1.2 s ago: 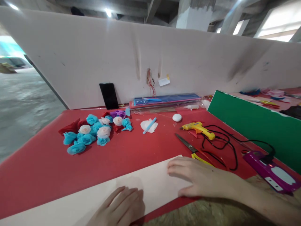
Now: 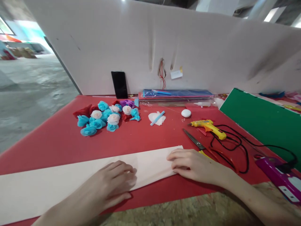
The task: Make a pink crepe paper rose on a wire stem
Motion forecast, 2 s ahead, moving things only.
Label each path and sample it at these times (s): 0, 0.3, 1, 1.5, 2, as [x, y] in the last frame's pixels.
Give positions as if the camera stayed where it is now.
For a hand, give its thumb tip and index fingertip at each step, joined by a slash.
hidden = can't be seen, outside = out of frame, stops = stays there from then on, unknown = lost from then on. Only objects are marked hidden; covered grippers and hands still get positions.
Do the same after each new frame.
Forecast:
pale pink crepe paper sheet: [82, 180] [84, 178] [91, 173] [95, 172] [100, 163]
left hand: [131, 191]/[138, 184] [130, 187]/[137, 183] [126, 179]/[133, 178] [131, 190]/[141, 176] [129, 188]/[135, 163]
right hand: [175, 168]/[172, 174] [173, 165]/[173, 171] [171, 163]/[171, 166] [176, 152]/[172, 154] [182, 145]/[174, 143]

